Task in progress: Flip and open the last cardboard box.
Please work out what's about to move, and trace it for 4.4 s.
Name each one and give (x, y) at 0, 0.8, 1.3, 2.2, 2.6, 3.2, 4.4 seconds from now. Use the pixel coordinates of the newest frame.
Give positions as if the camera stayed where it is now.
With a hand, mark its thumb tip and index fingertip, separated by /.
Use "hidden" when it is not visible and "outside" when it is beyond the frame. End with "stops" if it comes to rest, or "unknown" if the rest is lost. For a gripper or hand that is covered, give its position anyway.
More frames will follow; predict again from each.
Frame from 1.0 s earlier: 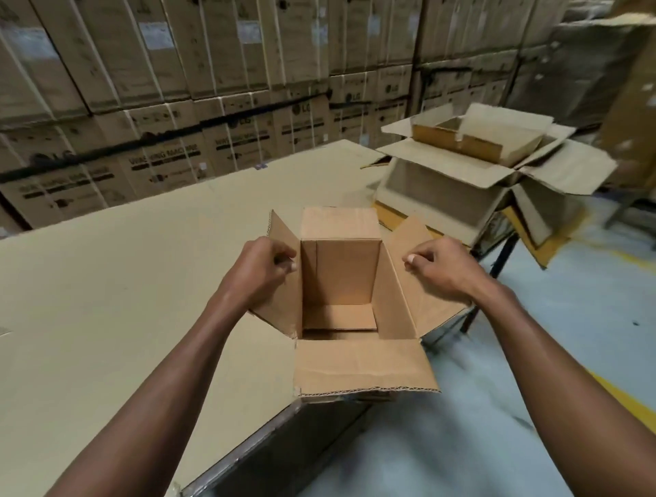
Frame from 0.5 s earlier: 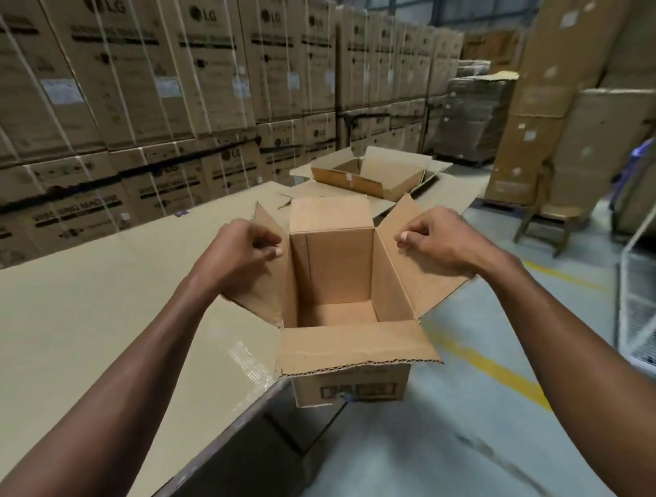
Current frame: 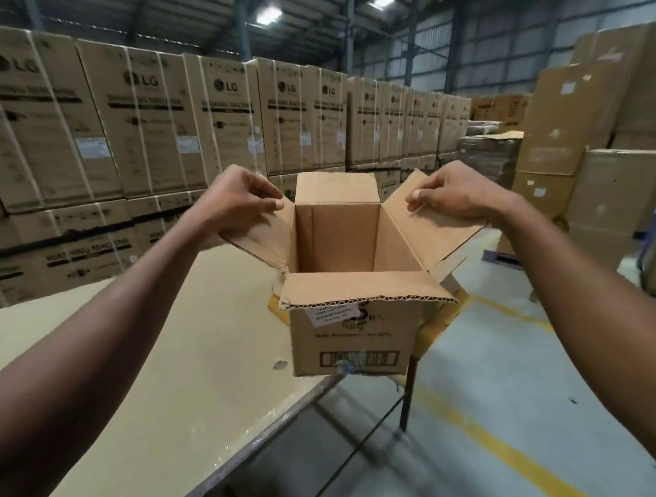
small open cardboard box with barcode label: (346, 279) (383, 180) (397, 178) (379, 189) (380, 204) (373, 226) (365, 237)
left hand: (282, 202)/(283, 197) (344, 124)/(340, 120) (365, 137)/(359, 132) (353, 158)/(347, 153) (355, 182)/(348, 177) (352, 215)/(343, 209) (347, 237)/(337, 232)
right hand: (413, 193)/(408, 204) (427, 121)/(424, 128) (423, 127)/(422, 133) (392, 146)/(390, 151) (388, 167)/(386, 172) (378, 196)/(378, 201) (378, 217)/(375, 221)

